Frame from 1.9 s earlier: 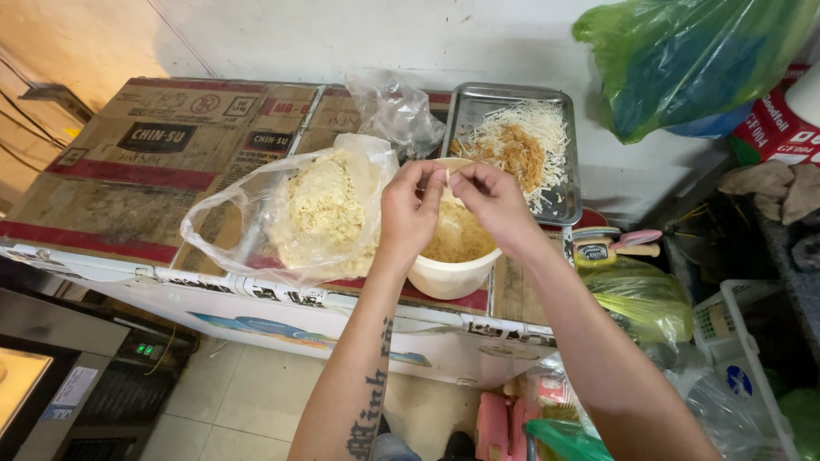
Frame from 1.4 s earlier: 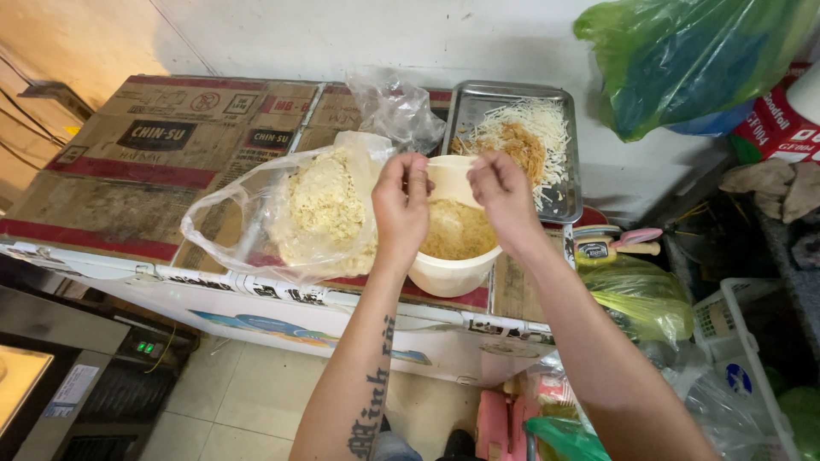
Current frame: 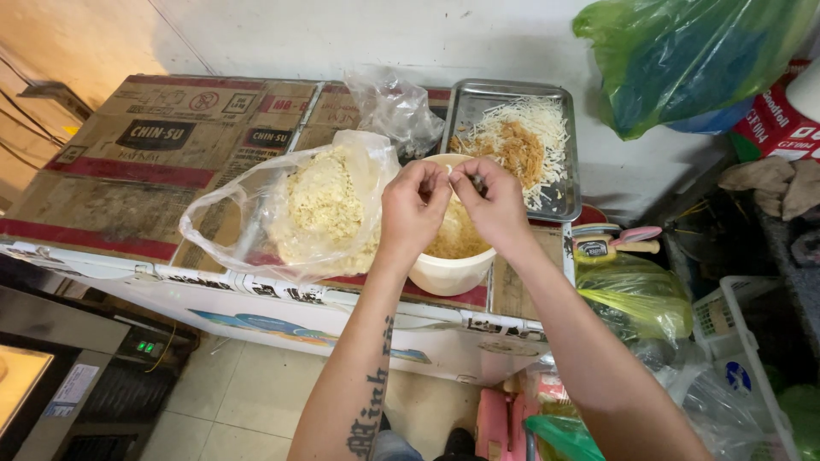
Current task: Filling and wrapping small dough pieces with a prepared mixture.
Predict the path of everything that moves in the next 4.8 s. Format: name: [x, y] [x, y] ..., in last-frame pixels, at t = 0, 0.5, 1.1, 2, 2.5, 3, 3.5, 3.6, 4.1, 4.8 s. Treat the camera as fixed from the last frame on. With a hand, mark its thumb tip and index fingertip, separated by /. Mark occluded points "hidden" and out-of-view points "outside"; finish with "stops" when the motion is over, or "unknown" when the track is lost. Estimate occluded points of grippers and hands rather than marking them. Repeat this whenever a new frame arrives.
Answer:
small clump of pale food strands: [448, 170] [464, 164] [466, 160] [452, 179] [444, 175] [449, 172] stops
left hand: [446, 178]/[446, 181] [441, 171]/[438, 174] [426, 164]/[436, 179] [446, 174]/[450, 172] [433, 165]/[444, 165] [440, 170]/[442, 167] [430, 171]/[436, 174] [407, 164]/[417, 166] [449, 179]/[448, 179] [453, 180]/[454, 179]
right hand: [454, 176]/[451, 174] [470, 162]/[465, 163] [478, 155]/[468, 156] [459, 179]/[459, 140] [450, 178]/[446, 172] [456, 174]/[450, 176] [461, 170]/[457, 170] [474, 162]/[468, 162] [454, 173]/[452, 176] [460, 170]/[457, 172]

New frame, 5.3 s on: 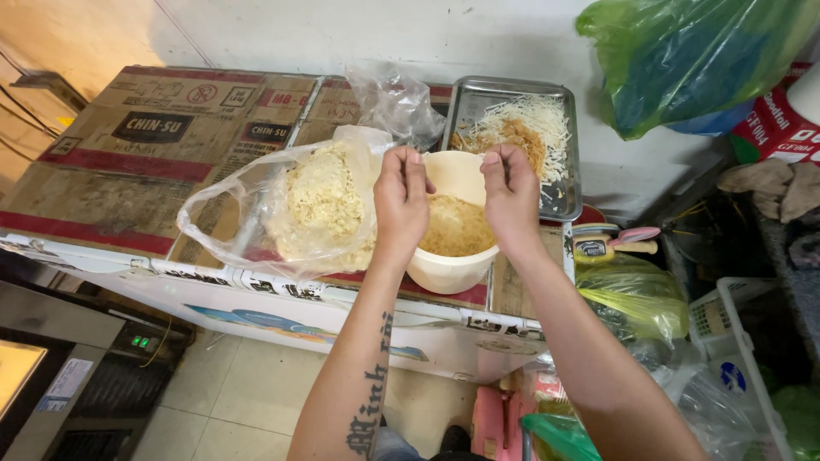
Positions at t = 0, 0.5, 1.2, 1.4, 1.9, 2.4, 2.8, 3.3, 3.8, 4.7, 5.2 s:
small clump of pale food strands: [461, 166] [466, 163] [471, 182] [468, 183] [458, 177] [450, 173] [451, 172] [460, 161] [447, 173] [446, 174] [453, 170]
left hand: [415, 157]/[426, 164] [445, 167]/[449, 170] [457, 182]/[456, 164] [465, 193]/[460, 183] [444, 171]/[452, 172] [438, 170]/[446, 166] [445, 172]/[448, 173] [427, 164]/[434, 167] [441, 169]/[445, 168] [438, 167]/[441, 170] [452, 174]/[451, 176]
right hand: [495, 155]/[484, 158] [472, 161]/[466, 166] [494, 142]/[469, 146] [480, 148]/[463, 148] [466, 173]/[460, 159] [467, 165]/[452, 169] [459, 170]/[453, 175] [474, 161]/[462, 168] [453, 174]/[449, 176] [452, 177]/[448, 178] [456, 174]/[453, 173]

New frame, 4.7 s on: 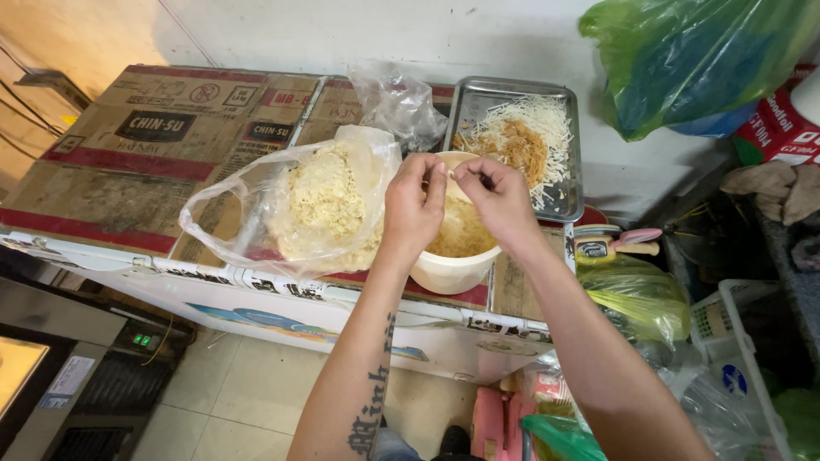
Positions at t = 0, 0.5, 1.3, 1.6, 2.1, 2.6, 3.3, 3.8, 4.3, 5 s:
small clump of pale food strands: [450, 173] [457, 169] [468, 160] [454, 171] [455, 169] [464, 180] [456, 170] [451, 162] [457, 164] [459, 164]
left hand: [442, 166]/[444, 169] [455, 173]/[455, 175] [449, 171]/[450, 176] [443, 169]/[444, 174] [451, 173]/[451, 173] [459, 183]/[456, 167] [434, 163]/[442, 165] [434, 162]/[441, 167] [447, 170]/[443, 168] [441, 168]/[442, 172]
right hand: [456, 176]/[452, 177] [459, 173]/[456, 171] [472, 161]/[463, 164] [461, 168]/[455, 173] [459, 167]/[454, 177] [483, 154]/[465, 150] [471, 165]/[455, 163] [466, 164]/[458, 165] stops

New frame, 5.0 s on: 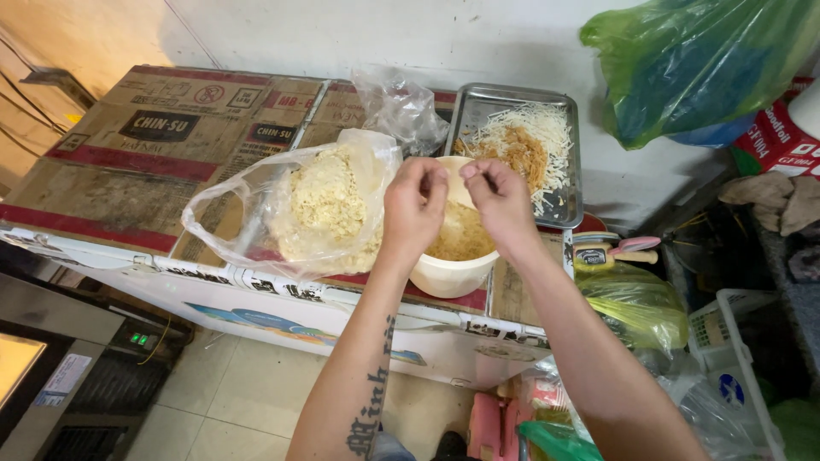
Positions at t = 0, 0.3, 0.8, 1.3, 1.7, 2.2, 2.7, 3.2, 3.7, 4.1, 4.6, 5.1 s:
small clump of pale food strands: [463, 168] [475, 178] [458, 180] [455, 177] [449, 174] [464, 161] [452, 171] [457, 164] [461, 170] [470, 160] [465, 170] [461, 179]
left hand: [445, 172]/[446, 175] [449, 172]/[446, 171] [439, 171]/[439, 165] [437, 168]/[443, 167] [442, 172]/[450, 171] [424, 162]/[434, 161] [445, 170]/[450, 174] [430, 160]/[439, 163] [459, 178]/[456, 176] [427, 163]/[437, 169] [427, 167]/[435, 173] [460, 196]/[462, 170]
right hand: [467, 168]/[461, 170] [485, 158]/[462, 164] [471, 176]/[469, 149] [464, 181]/[458, 157] [453, 179]/[451, 175] [477, 165]/[470, 166] [451, 178]/[450, 178] [471, 168]/[462, 174] [465, 168]/[460, 174] [477, 161]/[469, 164] [475, 165]/[468, 164] [473, 191]/[470, 140]

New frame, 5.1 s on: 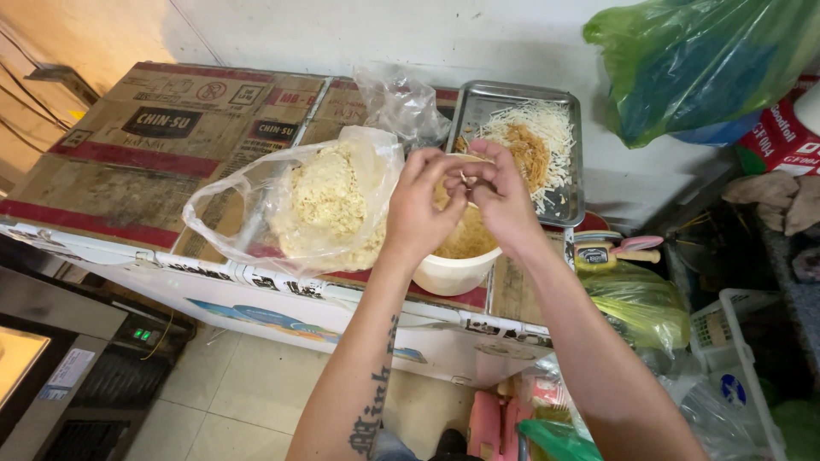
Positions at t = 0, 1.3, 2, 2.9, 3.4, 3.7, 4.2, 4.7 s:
left hand: [463, 193]/[465, 168] [440, 169]/[442, 170] [433, 164]/[438, 166] [452, 176]/[452, 175] [438, 165]/[443, 175] [452, 174]/[453, 178] [448, 173]/[444, 175] [425, 168]/[436, 153]
right hand: [477, 189]/[473, 138] [476, 164]/[468, 168] [463, 174]/[457, 178] [460, 178]/[459, 177] [474, 168]/[469, 167] [464, 173]/[461, 175] [471, 171]/[470, 173] [502, 171]/[482, 158]

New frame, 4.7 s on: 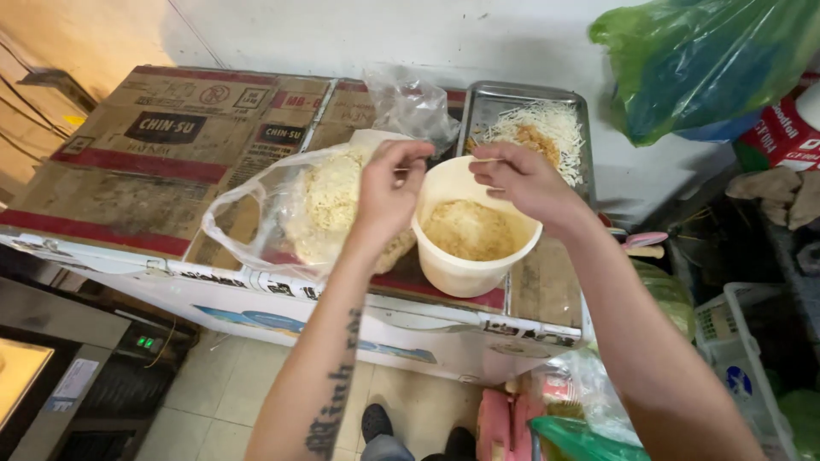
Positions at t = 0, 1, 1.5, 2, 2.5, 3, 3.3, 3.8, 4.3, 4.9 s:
small clump of pale food strands: hidden hidden [411, 202] [469, 171] [468, 160] [469, 137] [464, 140] [468, 161] [464, 138] [455, 134]
left hand: [421, 161]/[433, 147] [435, 237]/[436, 237] [413, 210]/[417, 200] [468, 180]/[477, 159] [454, 158]/[462, 143] [467, 143]/[475, 120] [449, 134]/[447, 105] [454, 133]/[461, 111] [450, 144]/[455, 140] [452, 141]/[455, 147]
right hand: [497, 165]/[478, 152] [452, 171]/[438, 166] [467, 155]/[454, 153] [483, 151]/[463, 160] [475, 158]/[467, 148] [474, 141]/[468, 139] [483, 141]/[473, 133] [470, 145]/[460, 146] [467, 143]/[462, 135] [459, 145]/[457, 143]

